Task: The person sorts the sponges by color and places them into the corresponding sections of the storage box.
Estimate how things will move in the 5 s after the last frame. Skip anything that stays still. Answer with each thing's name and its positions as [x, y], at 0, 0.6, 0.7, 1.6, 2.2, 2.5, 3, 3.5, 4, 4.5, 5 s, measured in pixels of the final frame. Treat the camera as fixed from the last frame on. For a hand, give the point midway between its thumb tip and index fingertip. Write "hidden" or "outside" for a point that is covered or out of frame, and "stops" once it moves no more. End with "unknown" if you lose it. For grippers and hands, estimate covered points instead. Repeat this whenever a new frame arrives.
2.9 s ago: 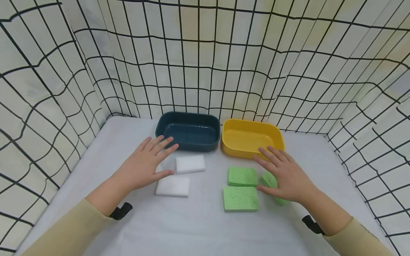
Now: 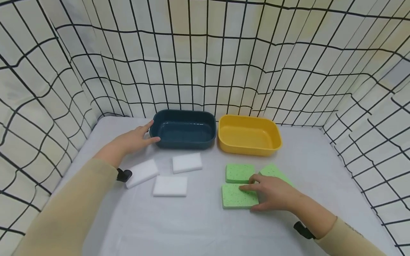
green sponge: [240, 196] [240, 195] [240, 195] [239, 183] [239, 168] [237, 162] [227, 149] [210, 134] [190, 128] [178, 130] [175, 130]
right hand: [237, 199] [237, 199] [238, 198] [239, 187] [238, 173] [235, 167] [226, 154] [209, 139] [189, 131] [176, 132] [172, 132]

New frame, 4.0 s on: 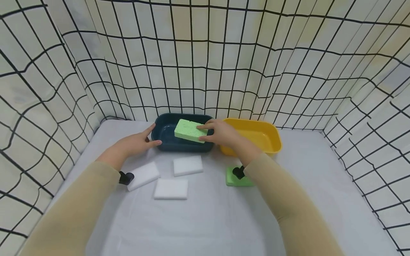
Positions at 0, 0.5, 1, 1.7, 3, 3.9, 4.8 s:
green sponge: [191, 131] [180, 133] [177, 133] [173, 135] stops
right hand: [190, 134] [178, 135] [173, 135] [170, 136] [192, 131] [250, 158] [272, 185]

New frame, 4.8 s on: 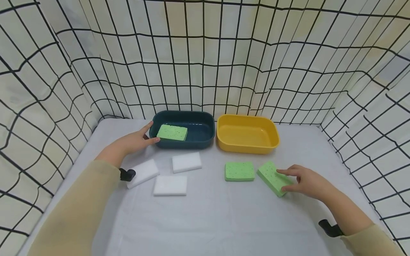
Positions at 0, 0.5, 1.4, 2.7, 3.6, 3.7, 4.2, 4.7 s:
green sponge: [275, 178] [275, 179] [276, 178] [272, 166] [221, 129] [216, 127] [204, 123] [199, 124]
right hand: [269, 180] [266, 183] [266, 185] [266, 172] [216, 135] [211, 132] [197, 127] [191, 128]

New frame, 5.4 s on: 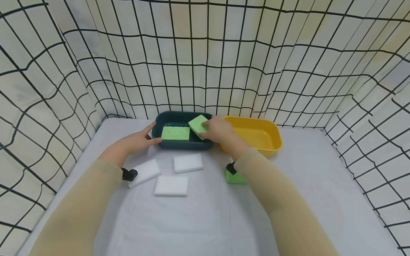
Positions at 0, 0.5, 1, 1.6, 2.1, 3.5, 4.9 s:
green sponge: [236, 177] [236, 177] [236, 177] [236, 177] [236, 177] [242, 174] [234, 157]
right hand: [193, 130] [191, 135] [192, 134] [199, 132] [218, 145] [238, 177] [233, 162]

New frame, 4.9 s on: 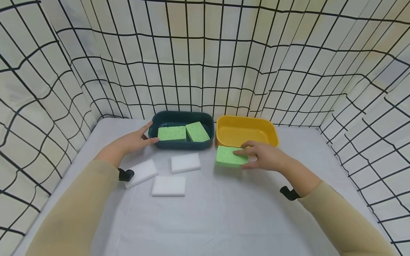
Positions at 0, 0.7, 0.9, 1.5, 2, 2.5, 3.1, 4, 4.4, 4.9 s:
green sponge: [232, 156] [212, 137] [205, 131] [188, 131] stops
right hand: [230, 161] [210, 141] [202, 136] [184, 134] [181, 134] [181, 132] [186, 129] [228, 133] [252, 139] [263, 140]

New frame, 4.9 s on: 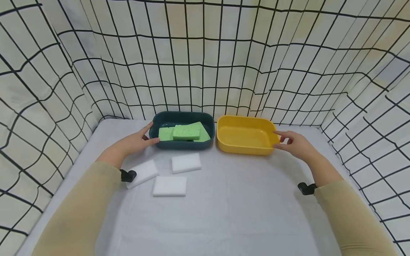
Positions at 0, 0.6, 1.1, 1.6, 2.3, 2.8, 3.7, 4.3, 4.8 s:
left hand: [149, 131] [149, 130] [149, 130] [149, 130] [148, 128] [146, 129] [156, 171] [155, 188] [155, 188]

